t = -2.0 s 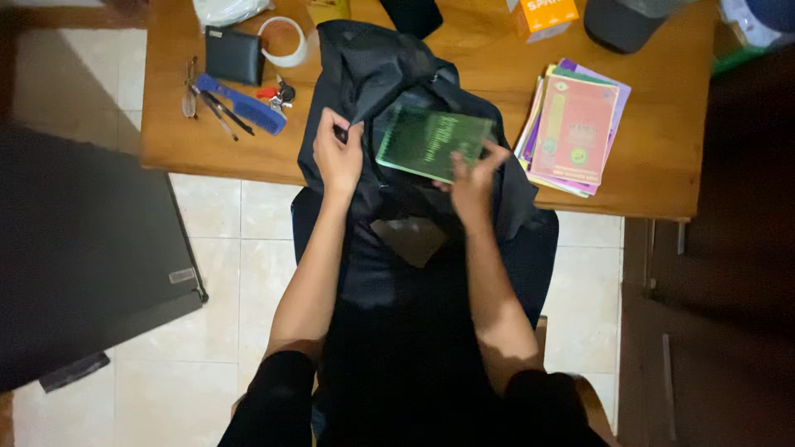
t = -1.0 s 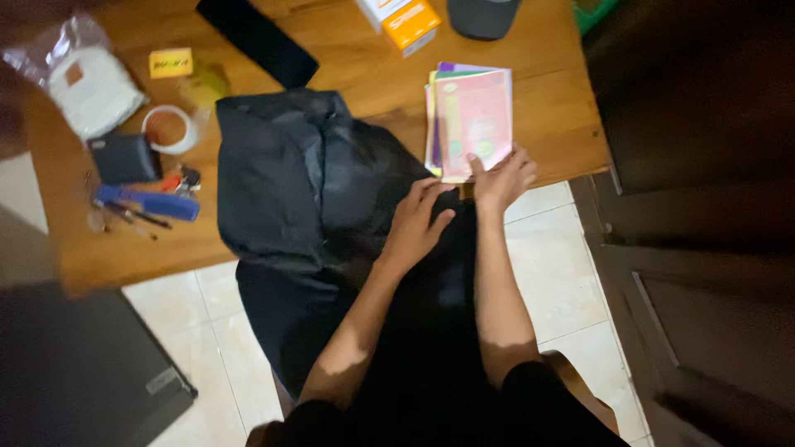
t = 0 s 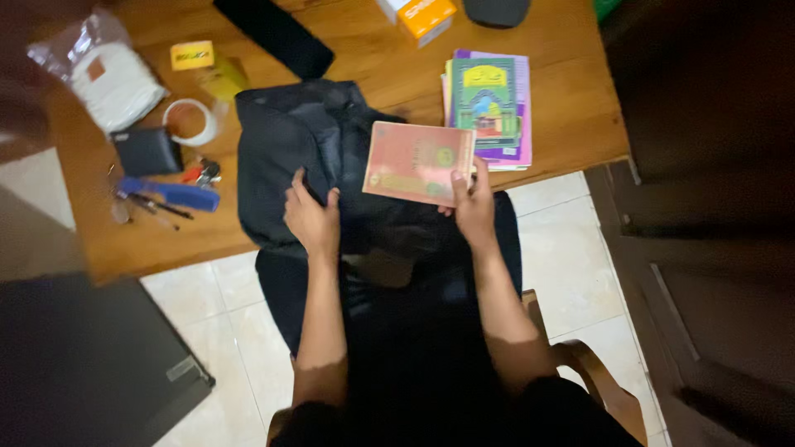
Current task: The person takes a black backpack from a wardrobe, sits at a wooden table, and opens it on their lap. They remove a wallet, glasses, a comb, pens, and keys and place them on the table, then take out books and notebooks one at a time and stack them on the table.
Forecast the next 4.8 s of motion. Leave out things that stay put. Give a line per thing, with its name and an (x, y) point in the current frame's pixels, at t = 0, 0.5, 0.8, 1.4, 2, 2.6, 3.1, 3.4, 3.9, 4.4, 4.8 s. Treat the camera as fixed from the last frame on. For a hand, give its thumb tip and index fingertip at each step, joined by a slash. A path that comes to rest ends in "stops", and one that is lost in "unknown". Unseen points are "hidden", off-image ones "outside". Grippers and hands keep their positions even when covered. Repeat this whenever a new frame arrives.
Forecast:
black backpack: (342, 168) (319, 163) (320, 165) (338, 170) (338, 170) (338, 170) (324, 158) (317, 154) (322, 155) (328, 158) (328, 158)
salmon-red book: (420, 164) (352, 165) (334, 186) (337, 180) stops
green book with ornate yellow and red cover: (484, 103) (484, 103) (484, 103) (485, 103) (484, 131) (437, 197) (396, 167) (351, 166) hidden hidden hidden
purple book with cartoon front cover: (522, 109) (522, 109) (522, 109) (522, 109) (522, 109) (522, 109) (522, 109) (522, 109) (522, 109) (500, 82) (494, 84)
left hand: (335, 192)/(300, 173) (282, 181)/(271, 186) (321, 192)/(297, 183) (445, 184)/(445, 189) (449, 177)/(450, 166) (389, 198)/(399, 179) (306, 182)/(294, 186) (283, 179)/(279, 188) (344, 187)/(320, 173) (489, 146)/(491, 120) (484, 144)/(478, 114)
right hand: (455, 172)/(461, 153) (385, 165)/(390, 148) (353, 185)/(362, 146) (505, 133)/(532, 127) (494, 168)/(506, 166) (467, 187)/(466, 168) (428, 182)/(432, 168) (380, 176)/(385, 160) (368, 179)/(367, 160) (494, 133)/(526, 115) (489, 145)/(513, 129)

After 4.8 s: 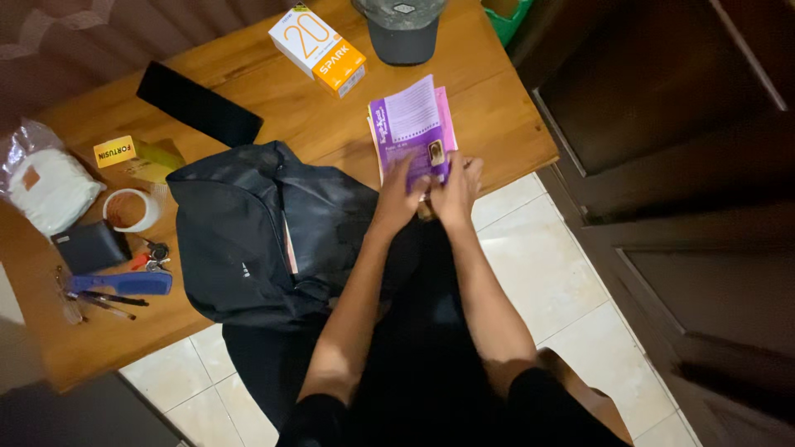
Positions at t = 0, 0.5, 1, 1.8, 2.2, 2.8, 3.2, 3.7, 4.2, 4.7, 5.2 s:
black backpack: (273, 236) (273, 236) (254, 232) (219, 245) (246, 235) (270, 242) (270, 242) (270, 242) (266, 236) stops
purple book with cartoon front cover: (411, 132) (337, 209) (344, 240) (286, 226) (284, 242) (284, 242) (284, 242) (284, 242) (284, 242) (284, 242) hidden
magenta booklet with black print: (446, 118) (446, 118) (446, 118) (446, 118) (446, 118) (441, 148) (441, 161) (380, 192) (365, 196) (316, 226) (275, 228)
left hand: (425, 181)/(413, 154) (314, 216)/(308, 197) (282, 261)/(238, 241) (219, 272)/(212, 274) (292, 264)/(251, 243) (446, 245)/(430, 202) (427, 229)/(408, 190) (358, 198)/(339, 177) (290, 241)/(248, 229) (237, 251)/(220, 256) (318, 245)/(283, 221)
right hand: (432, 179)/(450, 160) (355, 231)/(360, 190) (377, 212)/(373, 200) (296, 214)/(297, 191) (330, 226)/(324, 209) (454, 184)/(479, 175) (466, 190)/(473, 177) (445, 192)/(440, 175) (406, 204)/(410, 180) (356, 221)/(353, 195) (320, 234)/(311, 210)

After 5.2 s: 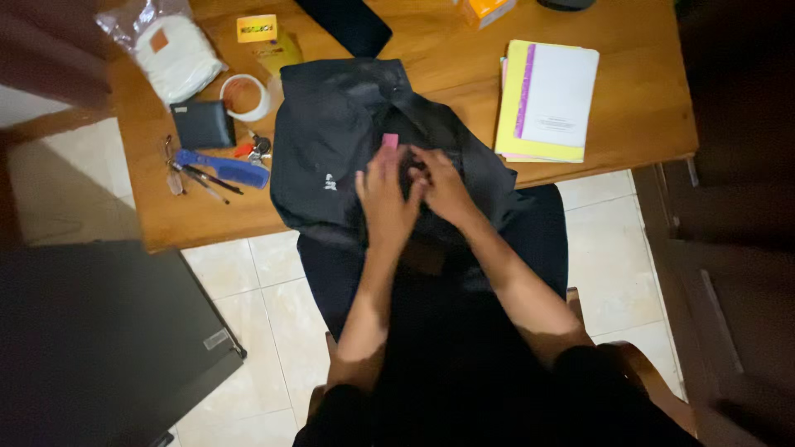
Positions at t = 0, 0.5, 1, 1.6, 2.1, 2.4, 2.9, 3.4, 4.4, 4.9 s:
purple patterned book with white back: (556, 94) (556, 98) (563, 101) (491, 172) (462, 184) (445, 160) (402, 160) (379, 159) stops
yellow booklet: (517, 106) (517, 106) (517, 106) (517, 106) (517, 106) (517, 106) (517, 106) (517, 106) (540, 100) (553, 92)
left hand: (423, 181)/(400, 146) (539, 169)/(545, 139) (527, 171)/(538, 132) (419, 127)/(442, 129) (426, 185)/(426, 166) (386, 156)/(377, 135) (339, 164)/(325, 168) (409, 184)/(409, 182) (498, 133)/(489, 124) (503, 132)/(498, 121)
right hand: (414, 173)/(413, 146) (566, 132)/(595, 122) (565, 141)/(584, 136) (541, 148)/(554, 139) (532, 156)/(518, 138) (491, 160)/(487, 148) (442, 164)/(442, 158) (409, 163)/(411, 145) (540, 148)/(571, 133) (546, 150)/(574, 136)

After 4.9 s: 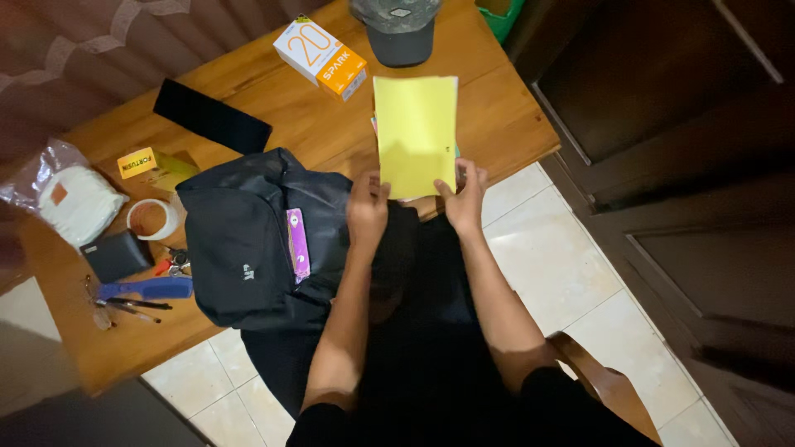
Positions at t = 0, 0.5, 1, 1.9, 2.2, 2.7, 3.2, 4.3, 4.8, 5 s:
black backpack: (283, 242) (283, 242) (283, 242) (256, 237) (254, 231) (270, 232) stops
yellow booklet: (416, 137) (375, 194) (363, 201) (286, 241) stops
plain light pink book: (411, 141) (411, 141) (411, 141) (411, 141) (411, 141) (411, 141) (415, 148) (397, 132) (334, 172) (332, 185)
left hand: (387, 183)/(379, 176) (309, 202)/(313, 202) (265, 254)/(241, 250) (222, 266)/(219, 278) (249, 266)/(200, 261) (369, 202)/(376, 197) (395, 183)/(386, 164) (380, 181)/(371, 177) (331, 229)/(329, 234) (269, 248)/(247, 246)
right hand: (438, 181)/(455, 162) (427, 180)/(430, 163) (388, 198)/(388, 177) (291, 234)/(292, 204) (285, 232)/(292, 198) (413, 178)/(408, 160) (429, 184)/(454, 163) (418, 188)/(445, 177) (372, 187)/(384, 161) (367, 191)/(374, 162)

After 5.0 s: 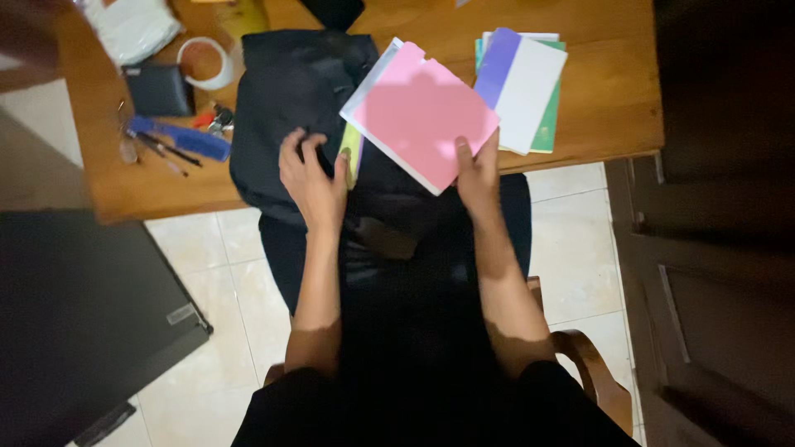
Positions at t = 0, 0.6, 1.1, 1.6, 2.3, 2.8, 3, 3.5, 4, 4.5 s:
black backpack: (333, 130) (323, 140) (312, 132) (337, 141) (337, 141) (337, 141) (337, 141) (331, 140) (328, 137) (337, 142)
plain light pink book: (420, 117) (364, 158) (341, 136) (335, 155) (335, 155) (335, 155) (335, 155) (335, 155) (335, 155) hidden
white book with violet stripe: (518, 91) (518, 91) (518, 91) (506, 97) (476, 102) (442, 94) (428, 107) (428, 134) (365, 150) (353, 148)
left hand: (340, 157)/(322, 146) (280, 165)/(272, 170) (345, 179)/(329, 156) (464, 132)/(460, 111) (465, 121)/(459, 104) (459, 158)/(436, 142) (449, 173)/(432, 164) (329, 159)/(300, 136) (272, 152)/(261, 148) (347, 180)/(311, 145)
right hand: (459, 138)/(478, 110) (383, 159)/(394, 125) (369, 152)/(377, 125) (504, 146)/(538, 134) (504, 154)/(525, 144) (513, 152)/(518, 138) (474, 147)/(516, 123) (459, 153)/(482, 118) (390, 157)/(412, 124) (358, 157)/(369, 126)

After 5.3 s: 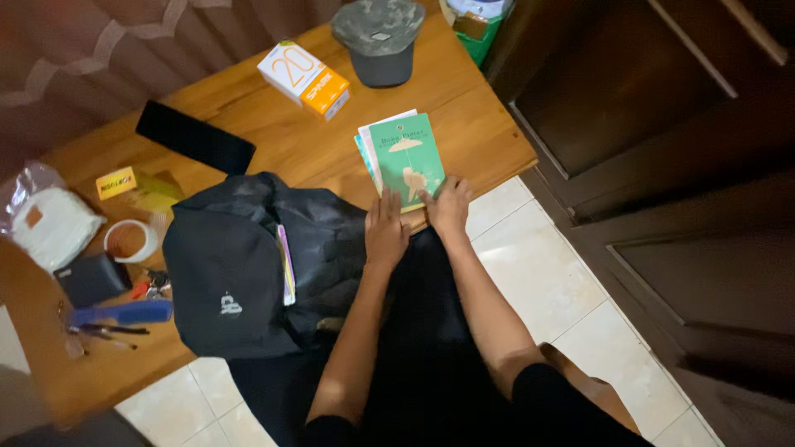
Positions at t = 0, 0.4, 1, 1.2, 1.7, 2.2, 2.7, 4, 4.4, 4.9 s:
black backpack: (271, 267) (271, 267) (271, 267) (271, 267) (252, 265) (256, 275) (235, 280) (248, 278) (265, 265) (260, 263)
green book with umbrella illustration: (407, 159) (408, 164) (347, 182) (312, 241) (306, 249) (315, 243) (313, 261) (250, 276) (271, 265) (272, 266)
left hand: (407, 226)/(396, 193) (404, 230)/(393, 197) (318, 228)/(308, 205) (266, 275)/(263, 248) (253, 280)/(217, 268) (198, 285)/(193, 288) (169, 306)/(145, 306) (292, 280)/(267, 263) (331, 246)/(291, 228) (413, 227)/(391, 196)
right hand: (420, 195)/(448, 180) (435, 190)/(445, 185) (392, 215)/(401, 189) (385, 211)/(391, 176) (347, 231)/(342, 212) (357, 228)/(354, 211) (353, 237)/(348, 227) (321, 252)/(317, 238) (421, 191)/(437, 167) (434, 188)/(445, 180)

